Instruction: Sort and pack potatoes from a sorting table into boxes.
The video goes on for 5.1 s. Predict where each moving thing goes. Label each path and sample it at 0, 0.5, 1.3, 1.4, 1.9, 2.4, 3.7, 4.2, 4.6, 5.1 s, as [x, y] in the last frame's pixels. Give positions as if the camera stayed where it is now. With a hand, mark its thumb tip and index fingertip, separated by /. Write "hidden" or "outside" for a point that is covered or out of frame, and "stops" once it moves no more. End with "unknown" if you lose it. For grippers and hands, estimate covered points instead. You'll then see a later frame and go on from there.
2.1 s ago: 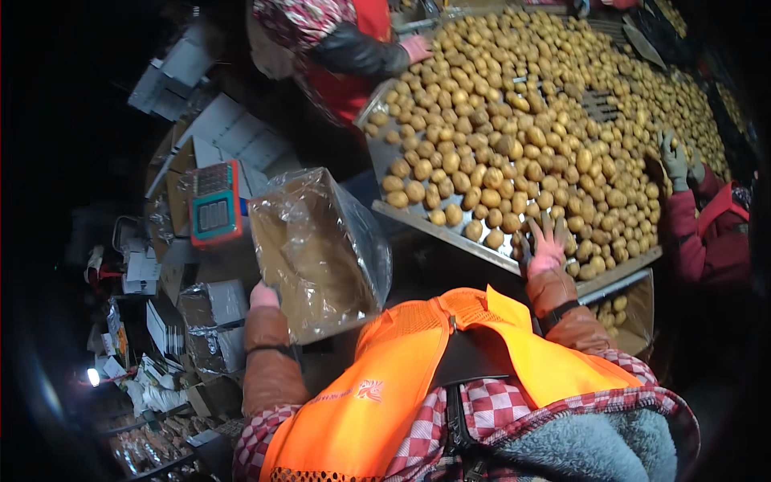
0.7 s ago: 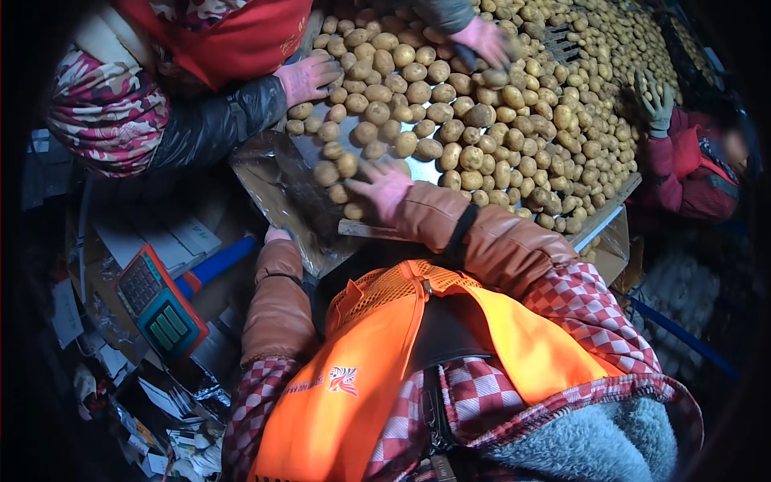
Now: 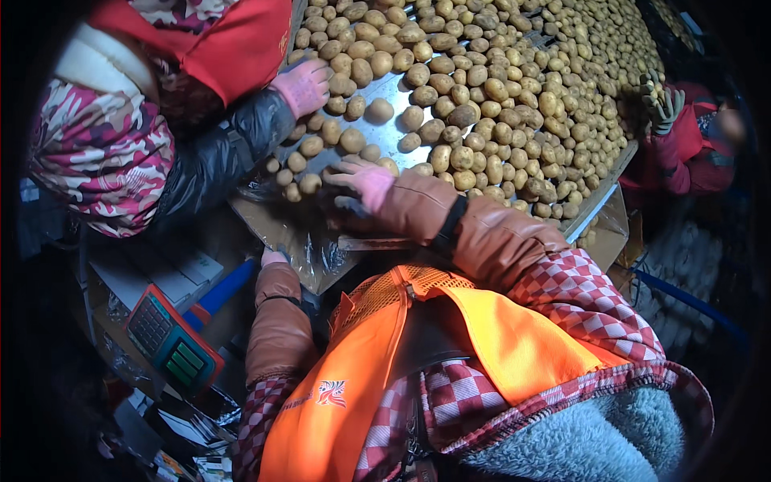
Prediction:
plastic-lined cardboard box: [295, 231] [282, 223] [282, 222] [273, 190] stops
left hand: [279, 247]/[271, 240] [280, 244]/[272, 239] [269, 242]/[252, 234] [284, 198]/[269, 187] [349, 179]/[351, 157] [399, 196]/[388, 163] [376, 174]/[377, 144] [422, 194]/[434, 170] [344, 133]/[352, 105] [396, 189]/[404, 166]
right hand: [341, 203]/[327, 180] [379, 190]/[368, 157] [384, 210]/[359, 196] [410, 198]/[393, 179] [449, 174]/[455, 139] [516, 194]/[532, 168] [490, 188]/[482, 176] [457, 193]/[458, 178] [487, 132]/[507, 106] [500, 170]/[497, 151]

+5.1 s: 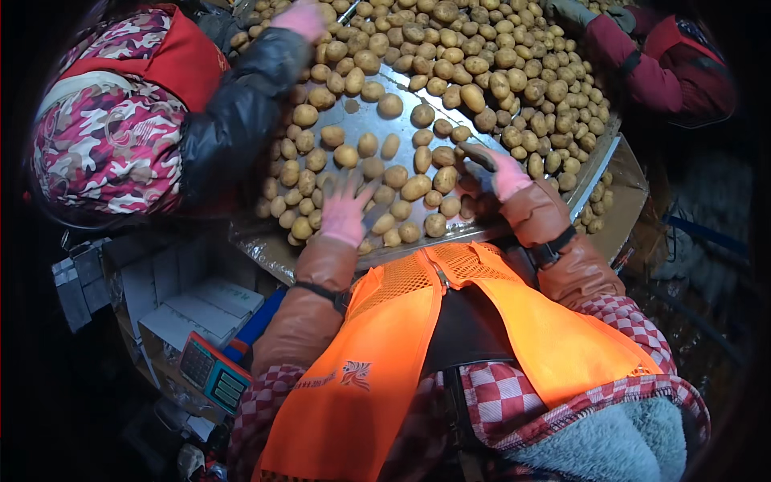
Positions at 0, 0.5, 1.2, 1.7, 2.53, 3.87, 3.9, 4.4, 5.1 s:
large brown potato: hidden [443, 179] [436, 155] [552, 152] hidden hidden hidden hidden hidden
left hand: [372, 206]/[374, 182] [326, 118]/[325, 111] [360, 108]/[368, 123] [397, 189]/[382, 156] [426, 196]/[423, 165] [374, 176]/[375, 154] [388, 180]/[393, 160] [368, 192]/[366, 172] [416, 168]/[418, 151]
right hand: [466, 163]/[459, 142] [447, 170]/[434, 151] [427, 177]/[427, 136] [569, 144]/[557, 135] [566, 149]/[569, 135] [496, 150]/[497, 143] [499, 153]/[499, 147] [486, 217]/[491, 211] [492, 182]/[472, 184]

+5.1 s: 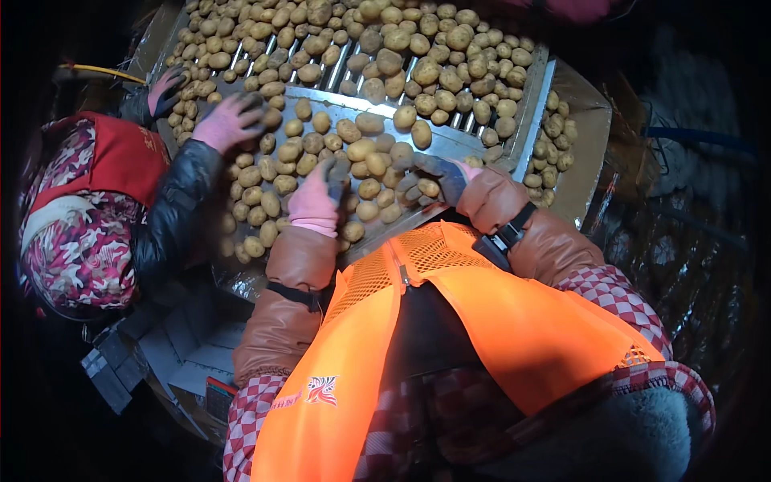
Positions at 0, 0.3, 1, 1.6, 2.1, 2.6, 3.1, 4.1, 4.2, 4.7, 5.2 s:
small yellow potato: [428, 187] [432, 169] hidden hidden hidden hidden hidden hidden hidden hidden hidden
pair of large potatoes: hidden hidden hidden hidden hidden hidden hidden [327, 79] [335, 69] [506, 123] hidden
left hand: [337, 177]/[335, 158] [364, 156]/[354, 127] [355, 188]/[356, 165] [303, 229]/[284, 218] [306, 129]/[283, 116] [264, 193]/[257, 172] [285, 138]/[276, 131] [355, 165]/[340, 138] [360, 172]/[346, 144] [331, 197]/[322, 170] [360, 174]/[353, 155]
right hand: [417, 165]/[401, 172] [429, 149]/[407, 139] [584, 231]/[586, 222] [440, 104]/[444, 81] [366, 189]/[346, 168] [390, 95]/[396, 62] [357, 101]/[350, 95] [370, 94]/[372, 92] [388, 107]/[391, 100] [515, 111]/[498, 92] [552, 121]/[546, 116]

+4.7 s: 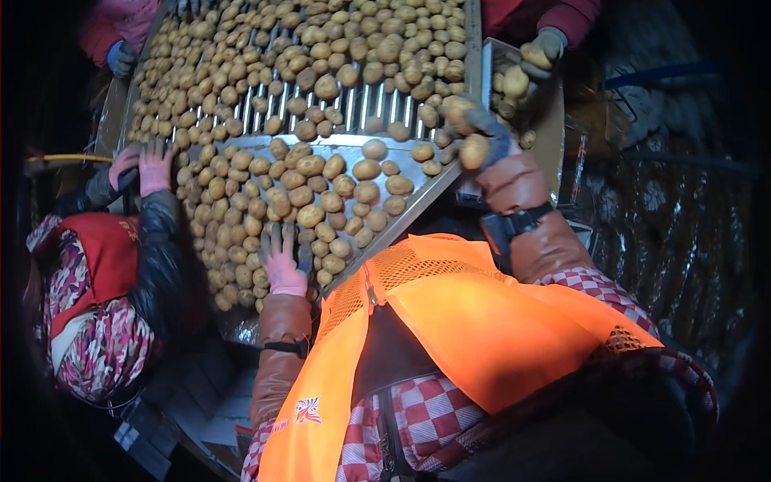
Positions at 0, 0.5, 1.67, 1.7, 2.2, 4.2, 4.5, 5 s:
left hand: [305, 249]/[290, 225] [323, 225]/[312, 206] [278, 244]/[262, 232] [277, 252]/[263, 241] [304, 254]/[293, 240] [269, 214]/[269, 211] [273, 217]/[274, 211] [304, 242]/[303, 225]
right hand: [470, 115]/[450, 98] [533, 111]/[526, 106] [325, 205]/[313, 198] [321, 190]/[314, 183] [330, 149]/[332, 135] [375, 137]/[378, 125] [308, 179]/[304, 167] [274, 152]/[259, 129]

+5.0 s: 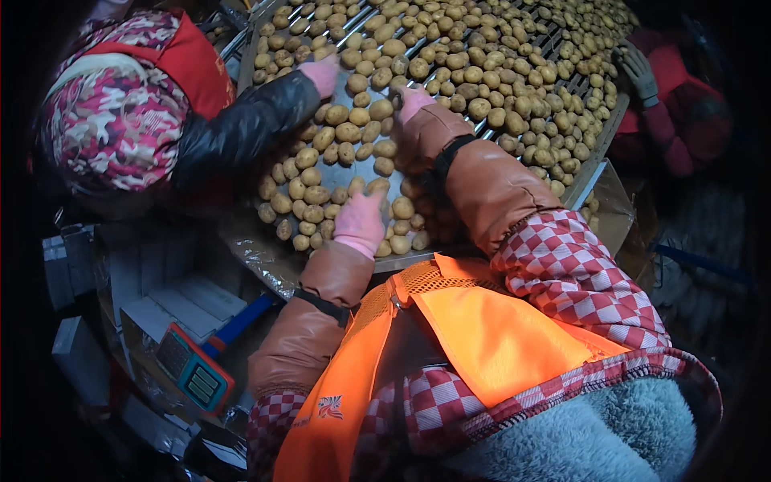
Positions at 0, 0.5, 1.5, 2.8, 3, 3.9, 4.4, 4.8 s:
left hand: [372, 210]/[380, 195] [361, 174]/[357, 160] [355, 224]/[349, 200] [367, 238]/[372, 213] [340, 239]/[344, 218] [408, 238]/[411, 202] [343, 249]/[345, 220] [369, 207]/[373, 185]
right hand: [397, 117]/[397, 88] [637, 184]/[664, 187] [465, 222]/[466, 215] [477, 233]/[481, 226] [475, 246]/[482, 237] [570, 314]/[568, 309] [475, 185]/[485, 168] [416, 211]/[412, 206]

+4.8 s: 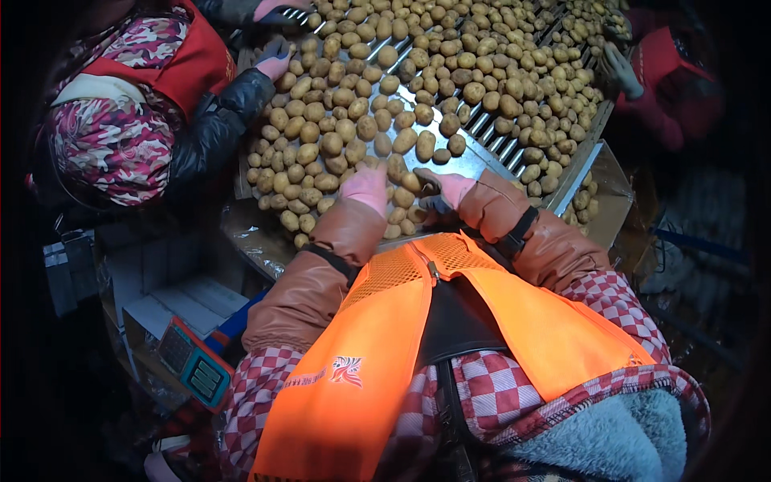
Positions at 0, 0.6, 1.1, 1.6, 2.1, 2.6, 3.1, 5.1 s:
oblong potato: hidden [437, 163] [454, 86] hidden hidden hidden hidden hidden
left hand: [377, 187]/[380, 166] [378, 118]/[358, 104] [330, 178]/[332, 155] [409, 123]/[404, 95] [362, 198]/[359, 177] [360, 195]/[350, 172] [368, 205]/[350, 177] [381, 209]/[372, 181]
right hand: [425, 190]/[420, 186] [429, 168]/[421, 157] [446, 85]/[450, 67] [449, 148]/[431, 127] [585, 221]/[587, 216] [457, 148]/[467, 123] [426, 131]/[419, 135] [472, 176]/[468, 156]

